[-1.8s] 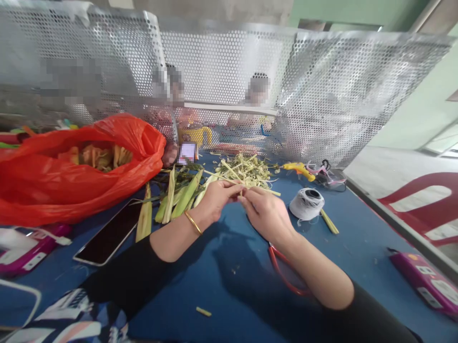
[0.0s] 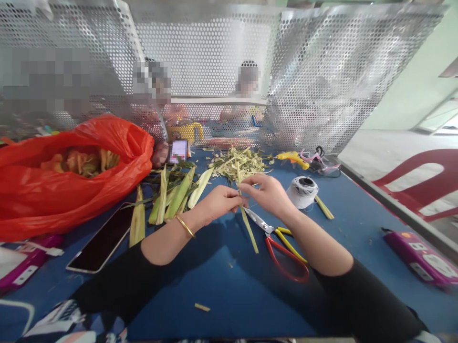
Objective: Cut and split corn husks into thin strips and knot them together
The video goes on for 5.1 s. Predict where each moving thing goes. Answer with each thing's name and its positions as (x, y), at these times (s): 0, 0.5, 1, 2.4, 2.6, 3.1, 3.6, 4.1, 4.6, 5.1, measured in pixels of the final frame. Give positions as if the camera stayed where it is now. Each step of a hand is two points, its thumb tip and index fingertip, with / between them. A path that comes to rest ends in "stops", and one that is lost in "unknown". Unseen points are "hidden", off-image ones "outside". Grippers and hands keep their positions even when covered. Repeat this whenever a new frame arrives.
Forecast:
crossed thin corn husk strips: (240, 198) (238, 192) (233, 179) (238, 190) (237, 189) (237, 185) (239, 177) (236, 174) (234, 183) (243, 201)
left hand: (251, 200)/(248, 210) (243, 185)/(246, 196) (241, 180)/(240, 180) (246, 188)/(244, 194) (243, 183)/(243, 192) (238, 180)/(242, 186) (241, 191)/(247, 177) (239, 181)/(242, 176) (238, 180)/(236, 187) (244, 201)/(237, 215)
right hand: (242, 183)/(244, 192) (252, 169)/(249, 177) (233, 189)/(236, 201) (244, 177)/(247, 186) (246, 175)/(248, 183) (254, 168)/(253, 171) (245, 185)/(244, 187) (245, 179)/(240, 181) (240, 190)/(239, 195) (244, 179)/(250, 187)

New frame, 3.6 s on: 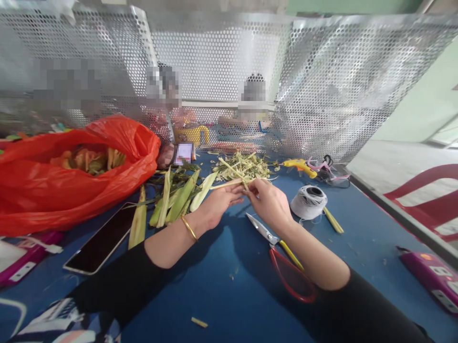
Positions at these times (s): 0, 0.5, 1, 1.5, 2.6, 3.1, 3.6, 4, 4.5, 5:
crossed thin corn husk strips: (243, 183) (241, 180) (238, 189) (247, 208) (235, 189) (240, 188) (236, 186) (235, 187) (244, 194) (237, 188)
left hand: (246, 198)/(253, 183) (244, 187)/(247, 182) (242, 186)/(240, 192) (248, 208)/(240, 223) (244, 188)/(243, 188) (245, 191)/(251, 189) (235, 184)/(234, 179) (243, 189)/(240, 185) (254, 201)/(248, 202) (241, 187)/(238, 187)
right hand: (249, 191)/(248, 193) (250, 185)/(244, 187) (244, 196)/(243, 201) (249, 185)/(255, 194) (234, 202)/(229, 202) (247, 184)/(253, 193) (244, 192)/(237, 189) (241, 191)/(236, 194) (250, 189)/(251, 195) (248, 190)/(246, 196)

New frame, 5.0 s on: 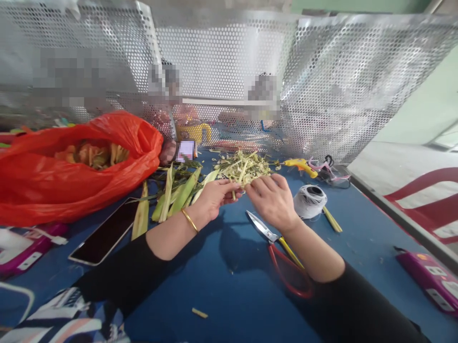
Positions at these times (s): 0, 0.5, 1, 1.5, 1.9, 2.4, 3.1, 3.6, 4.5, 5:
crossed thin corn husk strips: (238, 186) (240, 187) (241, 189) (244, 194) (249, 205) (250, 206) (240, 197) (239, 188) (234, 184) (235, 185)
left hand: (242, 185)/(239, 184) (241, 182)/(239, 182) (241, 189)/(241, 186) (242, 199)/(246, 199) (245, 211)/(246, 216) (262, 213)/(250, 218) (250, 197)/(245, 200) (247, 188)/(239, 192) (236, 182)/(238, 186) (241, 183)/(238, 187)
right hand: (249, 187)/(247, 193) (253, 176)/(251, 183) (247, 190)/(249, 201) (249, 192)/(251, 192) (248, 190)/(254, 194) (254, 184)/(256, 189) (254, 182)/(250, 187) (234, 202)/(235, 210) (226, 211)/(229, 222) (243, 192)/(246, 202)

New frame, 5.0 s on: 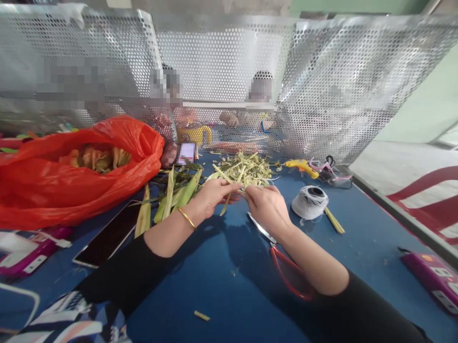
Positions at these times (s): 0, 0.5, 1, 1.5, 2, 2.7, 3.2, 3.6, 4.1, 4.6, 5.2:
crossed thin corn husk strips: (235, 187) (239, 189) (245, 201) (246, 203) (248, 208) (241, 185) (240, 185) (243, 191) (250, 206) (244, 196) (248, 176)
left hand: (241, 185)/(239, 188) (241, 183)/(240, 192) (255, 201)/(251, 207) (253, 198)/(254, 208) (264, 217)/(247, 223) (247, 187)/(249, 182) (245, 185)/(246, 185) (251, 194)/(247, 202) (257, 212)/(245, 221) (248, 190)/(248, 200) (253, 179)/(254, 175)
right hand: (244, 193)/(247, 203) (249, 189)/(252, 203) (247, 187)/(257, 196) (263, 180)/(262, 182) (246, 193)/(255, 202) (238, 199)/(239, 212) (248, 188)/(250, 192) (252, 186)/(254, 192) (250, 189)/(265, 199) (253, 178)/(258, 189) (253, 185)/(257, 196)

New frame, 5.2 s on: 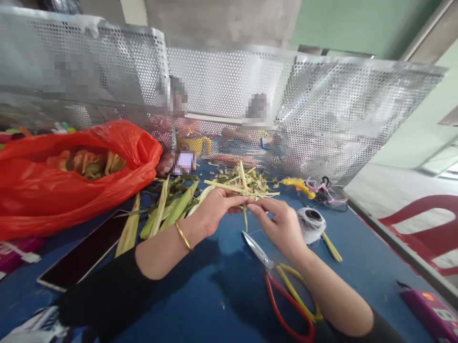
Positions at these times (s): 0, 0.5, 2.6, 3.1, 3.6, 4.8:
crossed thin corn husk strips: (245, 194) (245, 199) (240, 206) (244, 212) (243, 208) (250, 224)
left hand: (251, 198)/(252, 193) (249, 206)/(250, 199) (255, 209)/(244, 212) (254, 212)/(245, 214) (255, 209)/(245, 214) (253, 227)/(247, 232)
right hand: (250, 204)/(254, 215) (240, 217)/(251, 235) unknown

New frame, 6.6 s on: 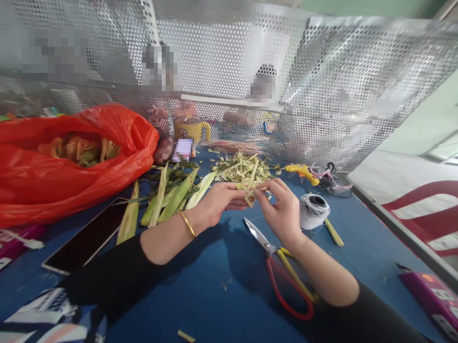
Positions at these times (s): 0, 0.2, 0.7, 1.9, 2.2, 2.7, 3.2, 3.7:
crossed thin corn husk strips: (250, 190) (250, 195) (241, 187) (250, 194) stops
left hand: (254, 193)/(253, 193) (256, 195)/(256, 197) (243, 183)/(238, 187) (252, 193)/(247, 198) (258, 198)/(251, 197) (260, 198)/(248, 195) (255, 200)/(250, 198) (250, 202)/(251, 202)
right hand: (257, 189)/(253, 193) (251, 192)/(254, 198) (254, 192)/(246, 184) (256, 193)/(255, 193) (256, 187)/(255, 189) (255, 199)/(255, 201) (255, 198)/(257, 198) (258, 202)/(253, 195)

